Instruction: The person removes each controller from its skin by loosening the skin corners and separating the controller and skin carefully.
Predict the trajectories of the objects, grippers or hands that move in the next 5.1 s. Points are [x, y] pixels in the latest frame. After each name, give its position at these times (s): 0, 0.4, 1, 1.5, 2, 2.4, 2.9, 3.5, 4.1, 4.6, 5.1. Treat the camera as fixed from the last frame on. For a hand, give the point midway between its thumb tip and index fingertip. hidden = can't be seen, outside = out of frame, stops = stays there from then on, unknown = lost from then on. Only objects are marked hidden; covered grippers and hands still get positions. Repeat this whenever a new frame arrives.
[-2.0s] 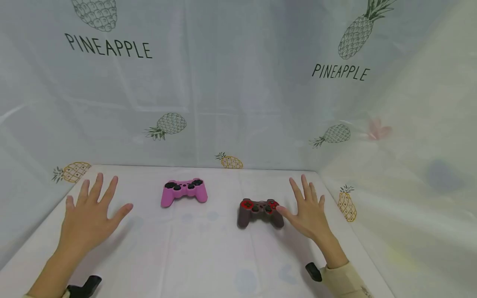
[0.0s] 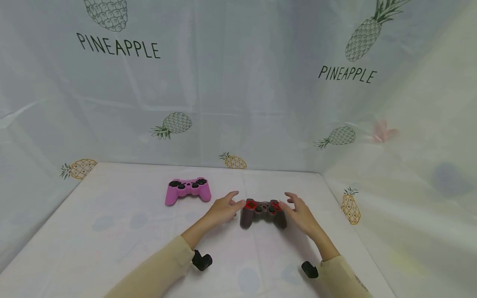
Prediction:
red game controller in a translucent gray skin: [263, 211] [263, 211] [264, 210] [263, 211] [256, 211] [244, 211] [231, 210] [222, 210] [218, 213] [217, 215] [216, 217]
left hand: [243, 199] [248, 201] [251, 204] [252, 205] [245, 207] [232, 208] [220, 205] [209, 205] [206, 210] [205, 213] [204, 215]
right hand: [285, 200] [283, 202] [277, 205] [276, 206] [270, 207] [257, 208] [245, 206] [238, 207] [234, 213] [234, 216] [234, 218]

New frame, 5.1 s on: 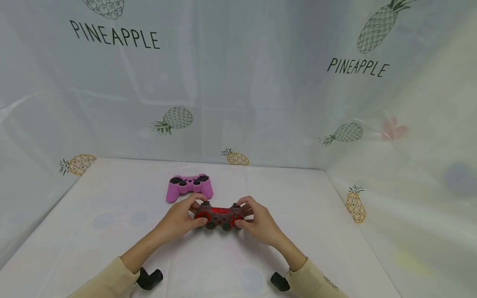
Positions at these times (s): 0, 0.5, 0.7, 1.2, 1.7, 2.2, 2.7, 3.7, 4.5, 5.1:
red game controller in a translucent gray skin: [219, 217] [219, 217] [219, 217] [220, 219] [221, 223] [222, 227] stops
left hand: [207, 214] [208, 214] [210, 213] [214, 219] [213, 223] [213, 227] [213, 229] [213, 231] unknown
right hand: [237, 217] [237, 218] [237, 218] [237, 221] [238, 219] [234, 222] [236, 227] stops

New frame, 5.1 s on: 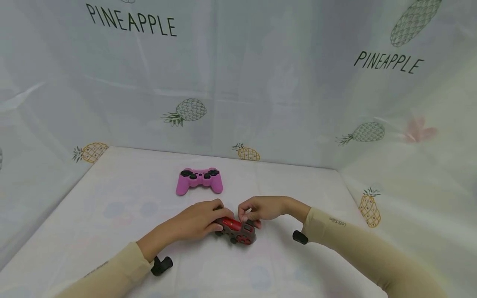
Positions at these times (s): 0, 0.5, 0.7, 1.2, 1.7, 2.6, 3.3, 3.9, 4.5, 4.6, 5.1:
red game controller in a translucent gray skin: [233, 228] [234, 229] [235, 230] [239, 226] [241, 224] [239, 218] [235, 219] [234, 220] [235, 218] stops
left hand: [228, 228] [231, 232] [231, 233] [233, 230] [237, 225] [235, 219] [231, 219] [231, 220] [230, 219] stops
right hand: [245, 226] [248, 225] [251, 224] [260, 220] [266, 225] [258, 214] [249, 214] [249, 215] [252, 214] [254, 215] [261, 219]

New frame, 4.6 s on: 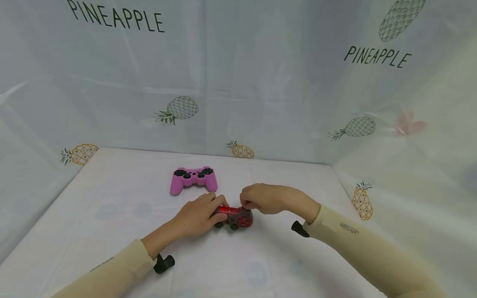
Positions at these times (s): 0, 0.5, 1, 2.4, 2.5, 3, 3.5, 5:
right hand: [249, 212] [256, 216] [256, 218] [253, 217] [253, 218] [256, 220] [259, 223] [241, 212]

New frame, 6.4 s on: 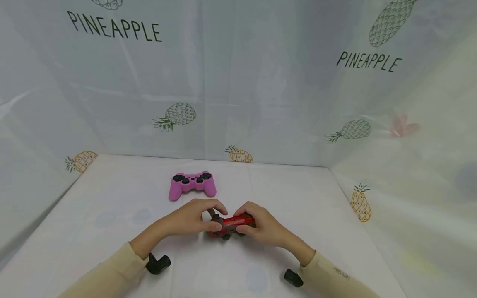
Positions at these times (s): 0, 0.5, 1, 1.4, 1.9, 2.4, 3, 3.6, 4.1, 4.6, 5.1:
left hand: [224, 224] [223, 220] [221, 224] [219, 228] [219, 230] [218, 231] [216, 224] [208, 216] [205, 212] [208, 211] [215, 209]

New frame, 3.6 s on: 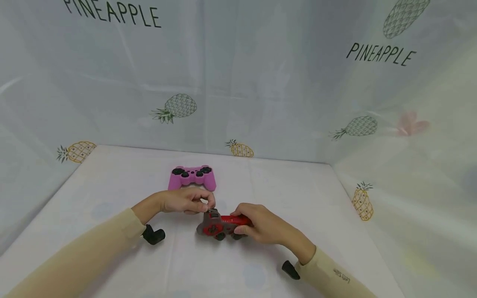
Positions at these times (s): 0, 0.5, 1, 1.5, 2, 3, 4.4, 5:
left hand: [208, 212] [205, 208] [207, 208] [215, 206] [217, 214] [216, 218] stops

